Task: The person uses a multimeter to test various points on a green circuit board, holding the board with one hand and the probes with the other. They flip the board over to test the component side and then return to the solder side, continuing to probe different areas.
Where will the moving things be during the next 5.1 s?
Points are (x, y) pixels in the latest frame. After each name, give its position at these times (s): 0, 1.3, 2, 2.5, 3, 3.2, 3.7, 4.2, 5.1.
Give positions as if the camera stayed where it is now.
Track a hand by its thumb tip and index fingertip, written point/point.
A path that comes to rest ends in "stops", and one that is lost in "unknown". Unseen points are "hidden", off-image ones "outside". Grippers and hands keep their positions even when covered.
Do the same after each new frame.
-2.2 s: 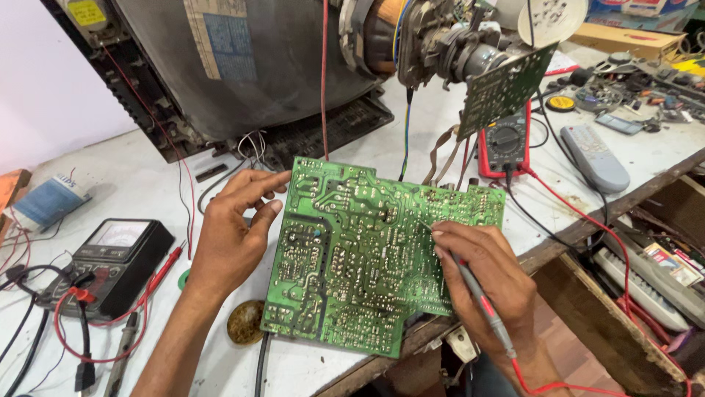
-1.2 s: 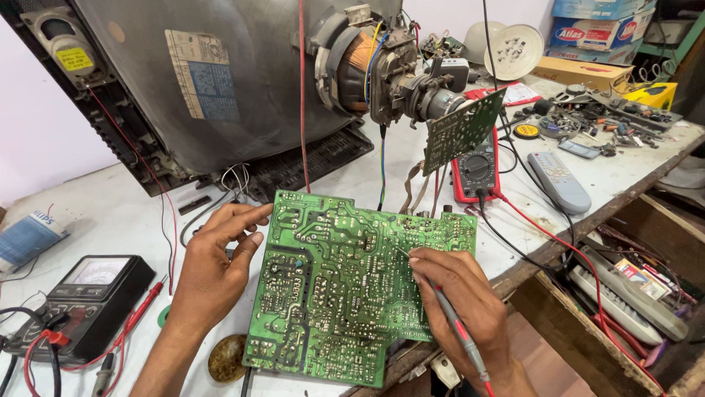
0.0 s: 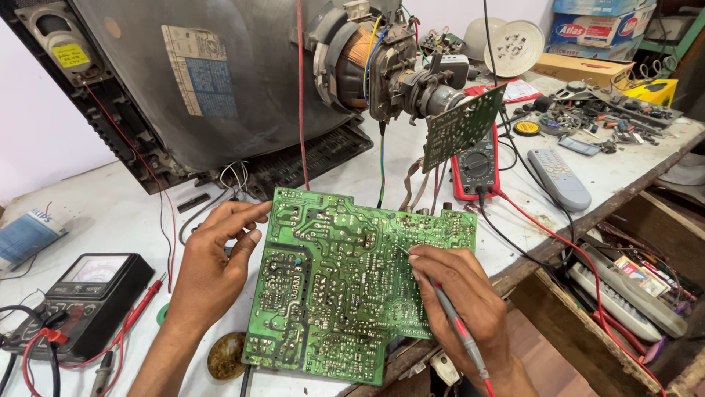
large green circuit board: (351, 282) (352, 283) (353, 282) (358, 276) (367, 277) (365, 279) (368, 280) stops
red and grey multimeter probe: (454, 321) (455, 321) (454, 319) (481, 320) (502, 335) (506, 371) outside outside outside
right hand: (418, 274)/(416, 256) (419, 274)/(417, 256) (418, 274)/(416, 261) (432, 268)/(430, 256) (459, 284)/(464, 278) (461, 315)/(464, 308) (446, 344)/(449, 334) (446, 343)/(447, 334) (439, 341)/(441, 333)

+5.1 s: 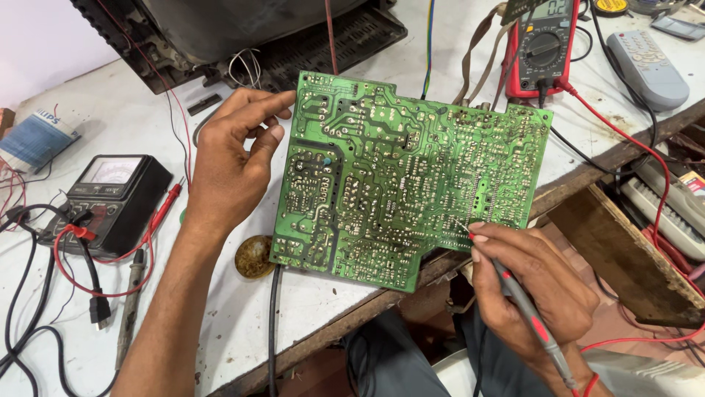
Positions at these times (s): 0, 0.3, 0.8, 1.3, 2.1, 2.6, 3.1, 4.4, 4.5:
red and grey multimeter probe: (523, 305) (521, 305) (516, 303) (502, 300) (479, 289) stops
right hand: (478, 246)/(484, 238) (474, 247)/(482, 236) (470, 244)/(477, 233) (468, 244)/(470, 232) (457, 248)/(458, 228) stops

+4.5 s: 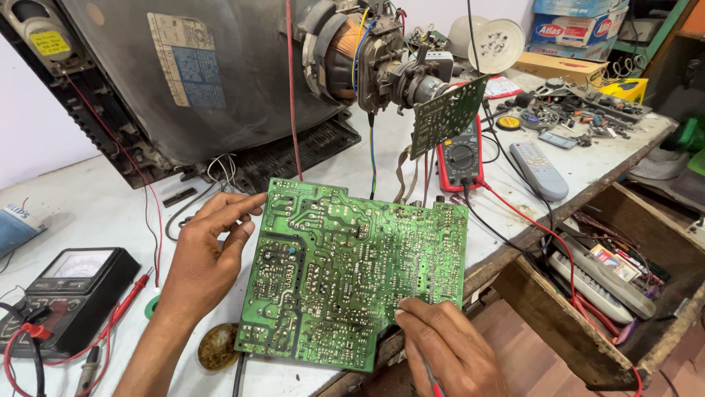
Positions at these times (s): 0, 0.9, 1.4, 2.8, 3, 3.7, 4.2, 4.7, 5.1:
red and grey multimeter probe: (428, 372) (429, 374) (433, 372) (432, 372) (432, 372) (433, 374) (452, 378) stops

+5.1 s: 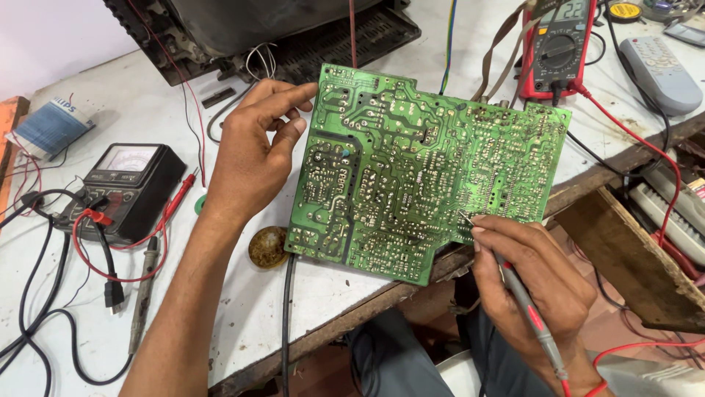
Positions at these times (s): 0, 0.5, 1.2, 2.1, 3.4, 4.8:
large green circuit board: (418, 173) (418, 173) (419, 173) (419, 173) (405, 181) (416, 176)
red and grey multimeter probe: (524, 302) (526, 302) (526, 302) (526, 303) (496, 288) (538, 302)
right hand: (482, 244)/(484, 229) (483, 245)/(484, 231) (483, 247)/(485, 232) (481, 247)/(483, 232) (470, 244)/(468, 226) (488, 244)/(489, 229)

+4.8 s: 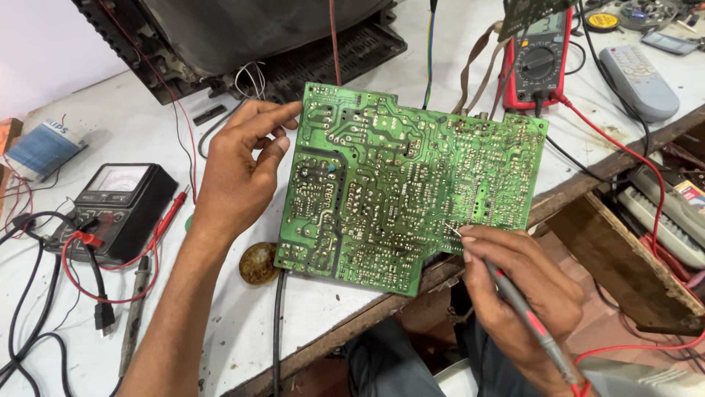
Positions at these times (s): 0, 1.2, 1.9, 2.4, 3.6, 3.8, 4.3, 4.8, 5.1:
red and grey multimeter probe: (522, 309) (567, 302) (570, 254) (581, 238) stops
right hand: (472, 253)/(472, 238) (527, 245)/(564, 210) (503, 224)/(502, 188) (510, 226)/(494, 187) (511, 229)/(497, 190) stops

